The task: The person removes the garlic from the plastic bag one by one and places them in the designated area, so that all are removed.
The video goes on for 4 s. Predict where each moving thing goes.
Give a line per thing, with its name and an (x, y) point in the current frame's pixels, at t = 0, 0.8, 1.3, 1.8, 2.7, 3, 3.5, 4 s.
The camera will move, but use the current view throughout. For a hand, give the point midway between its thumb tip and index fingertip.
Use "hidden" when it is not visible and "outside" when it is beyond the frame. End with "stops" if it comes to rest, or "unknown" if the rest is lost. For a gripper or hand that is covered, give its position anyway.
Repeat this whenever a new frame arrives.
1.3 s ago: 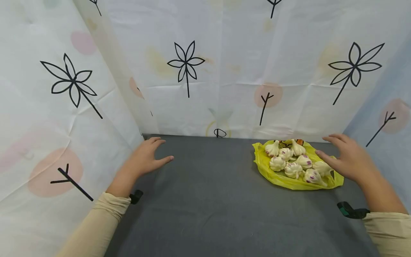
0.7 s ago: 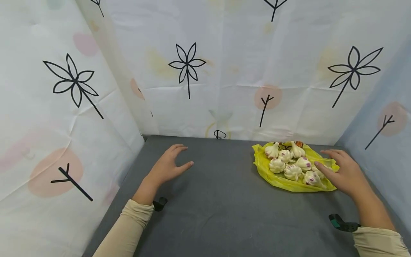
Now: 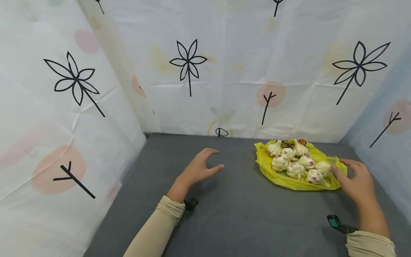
left hand: (221, 160) (257, 159) (276, 156) (278, 155) (280, 159) (279, 160) (280, 159) (274, 156)
right hand: (339, 164) (343, 166) (345, 169) (342, 169) (342, 173) stops

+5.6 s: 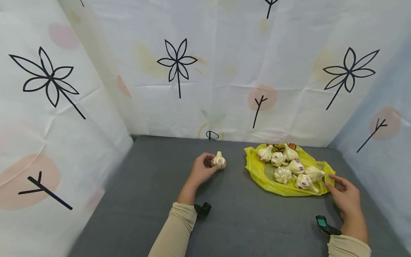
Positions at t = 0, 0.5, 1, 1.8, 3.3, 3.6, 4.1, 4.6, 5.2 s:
white garlic bulb: (219, 162) (218, 162) (220, 166) (225, 169) stops
left hand: (217, 162) (215, 165) (214, 166) (225, 171) (266, 163) (273, 164) (278, 169) (283, 174) (283, 174)

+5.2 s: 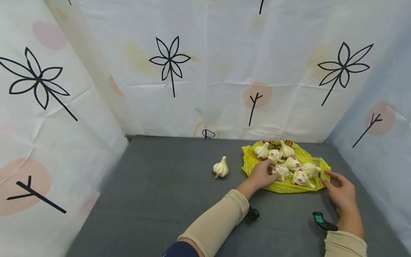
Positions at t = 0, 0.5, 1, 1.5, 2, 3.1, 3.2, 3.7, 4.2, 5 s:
ribbed white garlic bulb: (281, 172) (279, 169) (272, 161) (252, 158) (231, 159) (203, 160) (202, 160) (202, 165) stops
left hand: (279, 171) (278, 169) (270, 163) (250, 160) (228, 160) (200, 161) (199, 162) stops

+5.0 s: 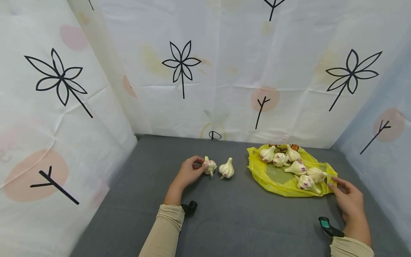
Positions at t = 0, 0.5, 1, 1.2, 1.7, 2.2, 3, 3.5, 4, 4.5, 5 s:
left hand: (206, 164) (205, 165) (203, 165) (203, 164) (201, 164) (200, 163) (216, 158) (239, 153) (260, 149) (269, 146) (269, 149)

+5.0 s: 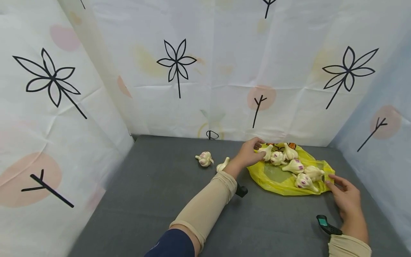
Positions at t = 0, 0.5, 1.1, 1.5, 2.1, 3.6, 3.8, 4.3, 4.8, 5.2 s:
white garlic bulb: (265, 153) (265, 153) (266, 154) (266, 154) (269, 147) (212, 150) (203, 148) (190, 151) (188, 158) (188, 161)
left hand: (266, 148) (266, 150) (265, 153) (265, 154) (269, 148) (210, 152) (201, 151) (188, 152) (186, 159) (186, 162)

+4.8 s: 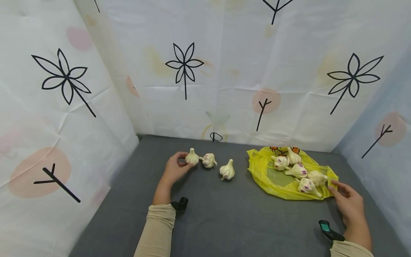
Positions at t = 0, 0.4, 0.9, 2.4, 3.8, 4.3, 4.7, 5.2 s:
left hand: (190, 160) (190, 163) (191, 163) (187, 162) (228, 147) (259, 153) (272, 163) (278, 162)

